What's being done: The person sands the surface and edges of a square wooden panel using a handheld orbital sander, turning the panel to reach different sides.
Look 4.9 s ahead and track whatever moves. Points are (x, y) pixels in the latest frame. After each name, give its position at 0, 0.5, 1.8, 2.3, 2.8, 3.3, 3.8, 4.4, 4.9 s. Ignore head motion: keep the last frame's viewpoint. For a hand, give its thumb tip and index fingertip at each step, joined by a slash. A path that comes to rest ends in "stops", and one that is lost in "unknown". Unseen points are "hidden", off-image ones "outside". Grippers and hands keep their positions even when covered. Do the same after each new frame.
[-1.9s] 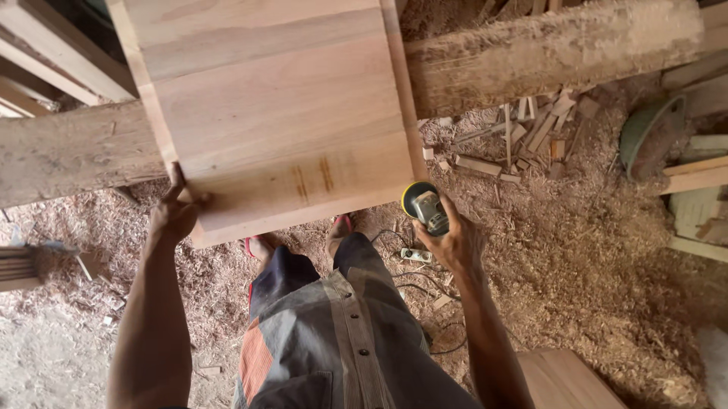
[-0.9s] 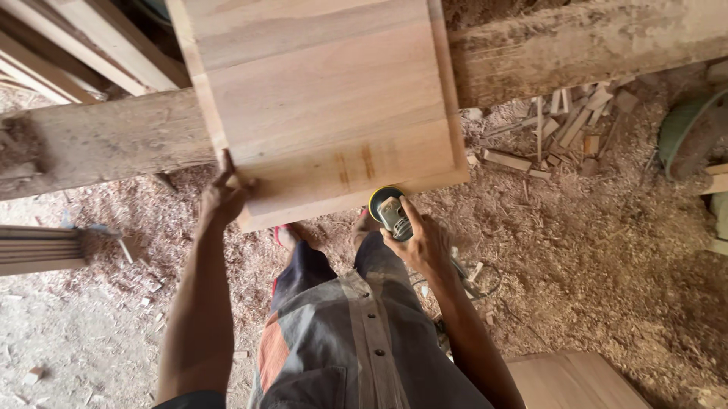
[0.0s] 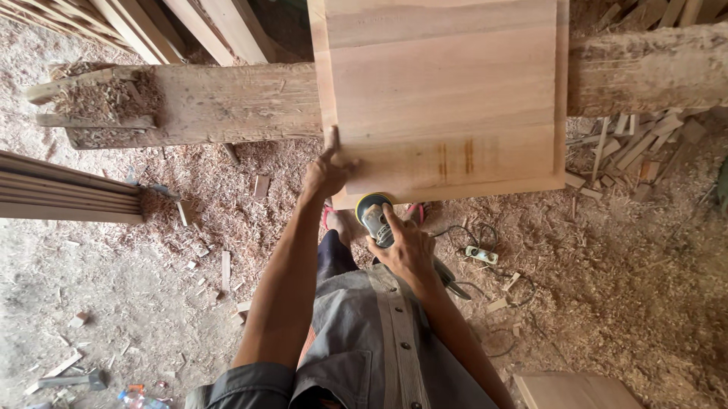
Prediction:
square wooden panel: (441, 77) (446, 73) (404, 55) (400, 62) (421, 56) (423, 55) (420, 57) (392, 64) (385, 64)
handheld sander with yellow-rimmed disc: (378, 224) (344, 228) (617, 285) (538, 231) (373, 223) (356, 219) (427, 205) (517, 189) (518, 198)
left hand: (359, 162)/(330, 126) (361, 162)/(332, 126) (469, 159)/(485, 169) (327, 173)/(280, 168) (351, 151)/(320, 120) (354, 149)/(323, 118) (345, 149)/(318, 120) (320, 152)/(295, 126) (320, 152)/(291, 127)
right hand: (370, 240)/(387, 201) (335, 245)/(350, 206) (603, 272)/(640, 277) (520, 234)/(549, 215) (365, 240)/(383, 199) (349, 236)/(361, 194) (417, 222)/(436, 183) (505, 201)/(529, 169) (508, 208)/(533, 178)

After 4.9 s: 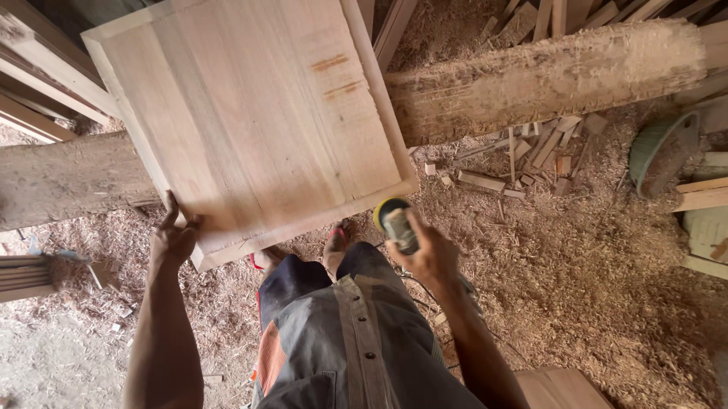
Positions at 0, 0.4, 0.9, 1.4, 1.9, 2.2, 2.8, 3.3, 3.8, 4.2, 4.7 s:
square wooden panel: (256, 114) (251, 111) (248, 112) (247, 111) (245, 112) (248, 112) (262, 111) (272, 109) (266, 106) stops
handheld sander with yellow-rimmed disc: (399, 228) (391, 216) (403, 222) (439, 223) (434, 213) (423, 217) (374, 225) (315, 245) (256, 264) (229, 276) (219, 291)
left hand: (199, 214)/(166, 193) (197, 213)/(163, 192) (194, 214)/(161, 192) (193, 214)/(160, 192) (193, 212)/(160, 191) (198, 212)/(164, 190) (205, 210)/(171, 190) (209, 210)/(181, 188) (211, 207)/(183, 183) (215, 205)/(184, 181) (218, 204)/(185, 179)
right hand: (392, 240)/(410, 207) (385, 232)/(401, 196) (395, 235)/(415, 203) (426, 231)/(447, 206) (422, 223)/(447, 196) (413, 227)/(437, 198) (365, 241)/(379, 201) (310, 264)/(317, 221) (256, 282)/(258, 238) (229, 295)/(231, 251) (221, 308)/(221, 266)

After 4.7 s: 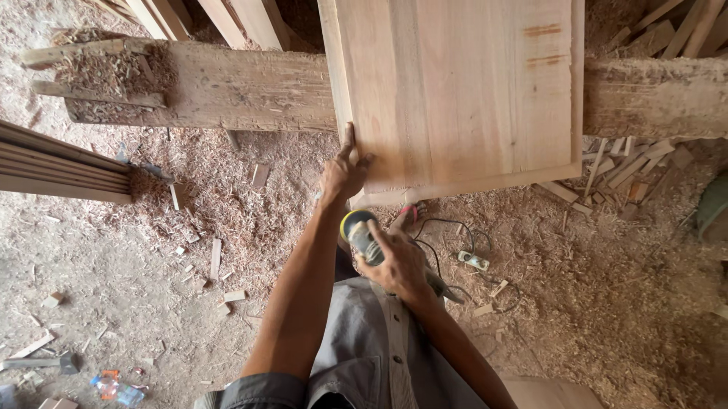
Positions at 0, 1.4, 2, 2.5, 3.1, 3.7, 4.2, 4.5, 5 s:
square wooden panel: (457, 68) (481, 78) (477, 77) (466, 90) (473, 129) (464, 132) (463, 115) (447, 96) (423, 87)
handheld sander with yellow-rimmed disc: (364, 240) (530, 207) (460, 214) (380, 233) (550, 252) (590, 259) (613, 274) (630, 278) (656, 259)
left hand: (371, 156)/(344, 123) (351, 157)/(329, 128) (353, 156)/(329, 125) (362, 155)/(339, 121) (349, 139)/(334, 112) (336, 133)/(311, 112) (331, 139)/(319, 115) (336, 125)/(305, 106) (343, 155)/(323, 155)
right hand: (360, 256)/(373, 216) (519, 216)/(544, 192) (450, 229)/(472, 195) (375, 250)/(391, 214) (534, 254)/(560, 237) (568, 260)/(603, 248) (597, 271)/(629, 268) (620, 260)/(633, 260) (642, 257)/(678, 251)

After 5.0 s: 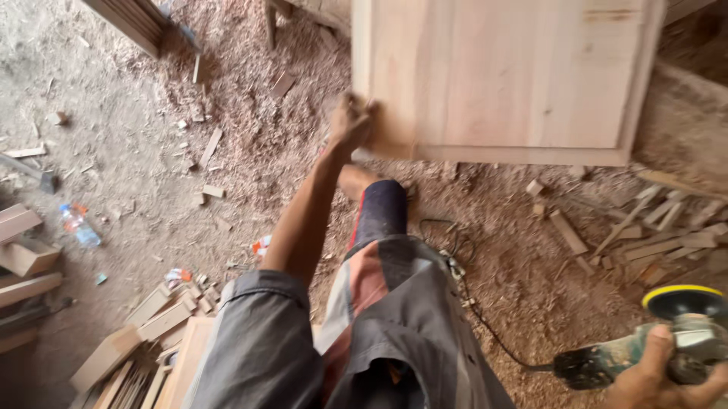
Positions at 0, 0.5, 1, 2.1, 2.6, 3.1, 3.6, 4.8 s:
square wooden panel: (500, 40) (494, 38) (494, 38) (557, 55) (572, 51) (571, 22) (568, 4) (546, 18)
handheld sander with yellow-rimmed disc: (677, 347) (702, 353) outside (696, 382) (652, 335) (445, 194) (362, 136) (512, 228)
left hand: (376, 103)/(355, 96) (326, 216)/(321, 226) (331, 230)/(321, 231) (495, 169)/(497, 185) (385, 102)/(367, 91) (401, 83)/(393, 22) (411, 86)/(406, 15) (382, 63)/outside
right hand: (662, 338)/(708, 348) (695, 339)/outside (720, 350)/outside (696, 364)/outside (634, 321)/(681, 325) (430, 196)/(465, 181) (345, 144)/(387, 121) (495, 231)/(538, 222)

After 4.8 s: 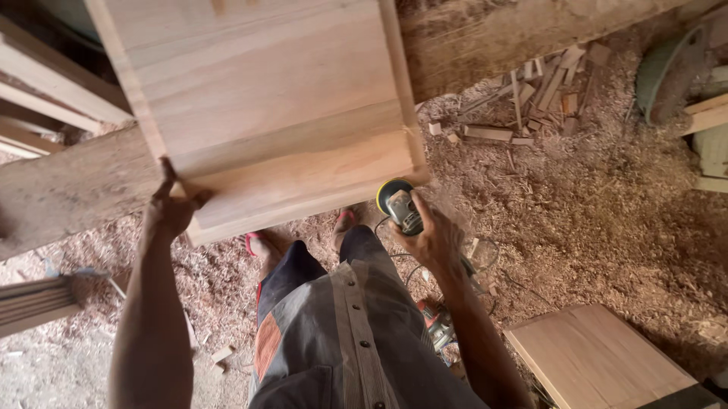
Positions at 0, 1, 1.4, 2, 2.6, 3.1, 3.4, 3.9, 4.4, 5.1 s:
square wooden panel: (264, 89) (287, 78) (296, 74) (290, 77) (287, 90) (274, 86) (281, 81) (284, 73) (280, 67) (277, 66)
handheld sander with yellow-rimmed disc: (403, 211) (320, 226) (272, 236) (213, 253) (399, 232) (527, 224) (524, 208) (455, 178) (295, 239) (236, 244)
left hand: (212, 191)/(157, 157) (230, 178)/(182, 147) (242, 177)/(194, 141) (239, 174)/(191, 136) (271, 210)/(227, 208) (349, 168)/(368, 167) (271, 198)/(286, 196) (246, 192)/(228, 210) (252, 186)/(191, 147) (251, 185)/(197, 146)
right hand: (393, 225)/(415, 191) (314, 245)/(328, 205) (269, 256)/(278, 213) (210, 273)/(215, 229) (380, 239)/(409, 216) (509, 220)/(542, 213) (511, 210)/(543, 196) (438, 190)/(466, 162) (290, 252)/(303, 215) (234, 265)/(236, 219)

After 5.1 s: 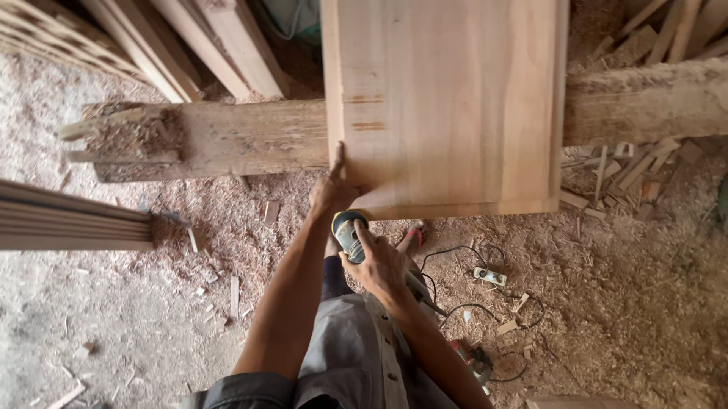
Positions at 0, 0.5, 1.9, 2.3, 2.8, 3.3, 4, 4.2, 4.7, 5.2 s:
square wooden panel: (446, 97) (430, 93) (391, 89) (394, 84) (397, 84) (401, 91) (437, 93) stops
handheld sander with yellow-rimmed disc: (351, 239) (442, 231) (543, 236) (512, 235) (542, 243) (508, 232) (430, 229) (410, 229) (369, 230) (333, 232)
left hand: (370, 189)/(335, 141) (345, 183)/(336, 149) (330, 184)/(303, 141) (332, 182)/(301, 136) (334, 183)/(303, 136) (336, 186)/(314, 145) (343, 181)/(329, 136) (351, 179)/(328, 135) stops
right hand: (343, 257)/(359, 217) (432, 246)/(455, 212) (530, 245)/(561, 224) (500, 246)/(530, 219) (530, 250)/(562, 232) (495, 244)/(524, 214) (420, 245)/(441, 211) (400, 243)/(419, 208) (361, 247)/(379, 209) (324, 250)/(341, 211)

